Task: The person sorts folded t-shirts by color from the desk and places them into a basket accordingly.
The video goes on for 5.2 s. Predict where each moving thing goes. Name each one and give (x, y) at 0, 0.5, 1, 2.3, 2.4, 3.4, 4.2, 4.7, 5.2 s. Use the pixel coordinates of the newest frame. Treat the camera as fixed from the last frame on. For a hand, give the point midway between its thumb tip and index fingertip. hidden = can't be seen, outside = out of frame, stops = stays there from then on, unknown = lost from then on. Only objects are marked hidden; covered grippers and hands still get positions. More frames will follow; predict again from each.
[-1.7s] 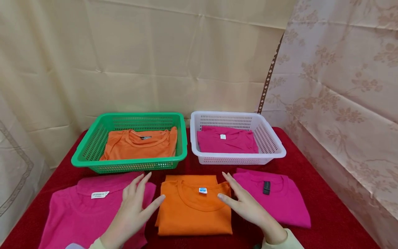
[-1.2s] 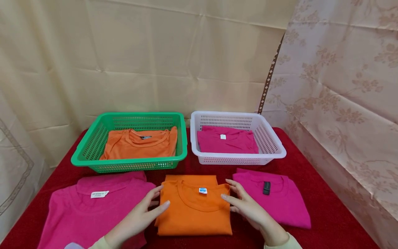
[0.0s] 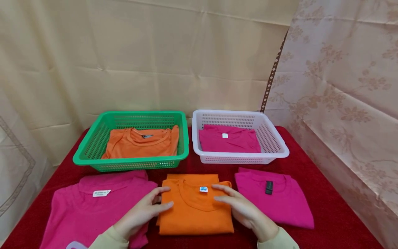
folded bright orange t-shirt: (195, 206) (196, 206) (196, 207) (187, 192) (185, 189) (164, 143) (152, 122) (147, 129) (145, 139)
left hand: (173, 196) (177, 198) (179, 200) (165, 181) (164, 179) (143, 136) (132, 114) (128, 122) (128, 134)
right hand: (213, 191) (213, 192) (212, 193) (206, 181) (205, 179) (187, 133) (176, 113) (170, 122) (166, 132)

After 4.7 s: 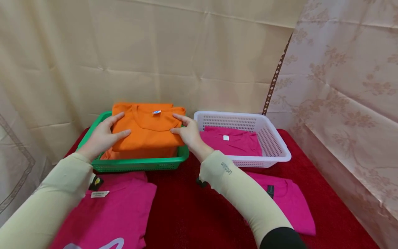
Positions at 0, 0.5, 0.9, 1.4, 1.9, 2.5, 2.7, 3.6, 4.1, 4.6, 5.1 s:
folded bright orange t-shirt: (148, 128) (146, 138) (144, 140) (144, 144) stops
left hand: (129, 121) (128, 132) (127, 135) (124, 139) (121, 141) (124, 138) (128, 133) (150, 138) (179, 160) (220, 186) (236, 203)
right hand: (172, 122) (167, 132) (164, 137) (163, 145) (162, 147) (162, 132) (165, 132) (184, 141) (197, 157) (221, 173) (248, 178)

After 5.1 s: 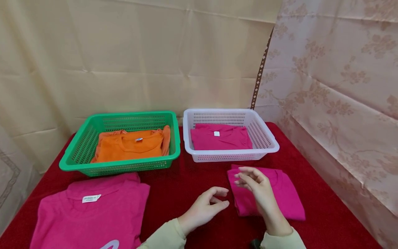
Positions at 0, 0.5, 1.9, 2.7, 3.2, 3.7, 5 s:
folded pink t-shirt with black tag: (275, 194) (275, 194) (275, 194) (264, 191) (263, 191) (260, 193) (246, 167)
left hand: (229, 197) (230, 191) (242, 197) (242, 198) (245, 203) (243, 202) (230, 166)
right hand: (239, 171) (263, 172) (297, 184) (277, 187) (277, 189) (274, 189) (267, 166)

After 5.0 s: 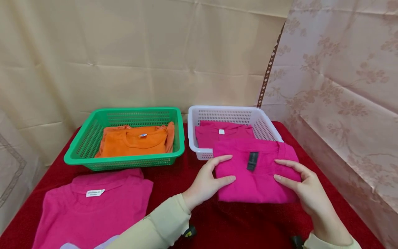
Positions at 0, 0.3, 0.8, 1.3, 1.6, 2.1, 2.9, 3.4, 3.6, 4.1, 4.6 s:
folded pink t-shirt with black tag: (256, 172) (254, 150) (244, 126) (233, 116) (230, 118) (228, 130) (227, 137) stops
left hand: (235, 166) (232, 148) (222, 124) (215, 113) (213, 118) (214, 126) (211, 140) (213, 143) (213, 140) (216, 135) (220, 134)
right hand: (274, 167) (273, 147) (263, 121) (252, 110) (246, 113) (242, 125) (238, 137) (239, 139) (240, 137) (244, 123) (231, 126)

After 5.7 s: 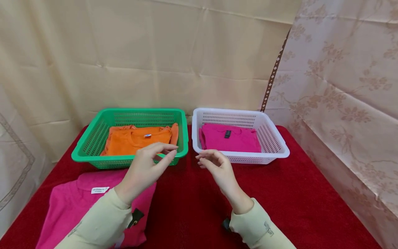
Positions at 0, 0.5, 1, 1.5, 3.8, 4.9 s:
folded pink t-shirt with star print: (84, 204) (84, 204) (84, 204) (84, 204) (102, 208) (100, 209)
left hand: (177, 151) (132, 163) (101, 184) (86, 197) (66, 207) (80, 212)
right hand: (200, 156) (182, 170) (165, 188) (160, 198) (140, 206) (124, 203)

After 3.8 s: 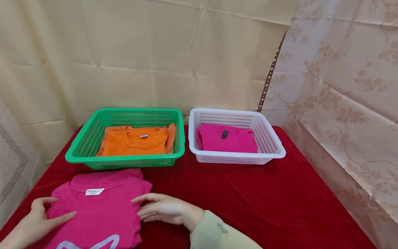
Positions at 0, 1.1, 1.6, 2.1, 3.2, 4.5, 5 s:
folded pink t-shirt with star print: (95, 211) (94, 211) (94, 209) (90, 204) (130, 142) (206, 131) (223, 123)
left hand: (61, 209) (74, 214) (68, 204) (62, 186) (107, 129) (186, 123) (201, 117)
right hand: (136, 207) (119, 204) (126, 196) (127, 191) (164, 132) (232, 126) (248, 115)

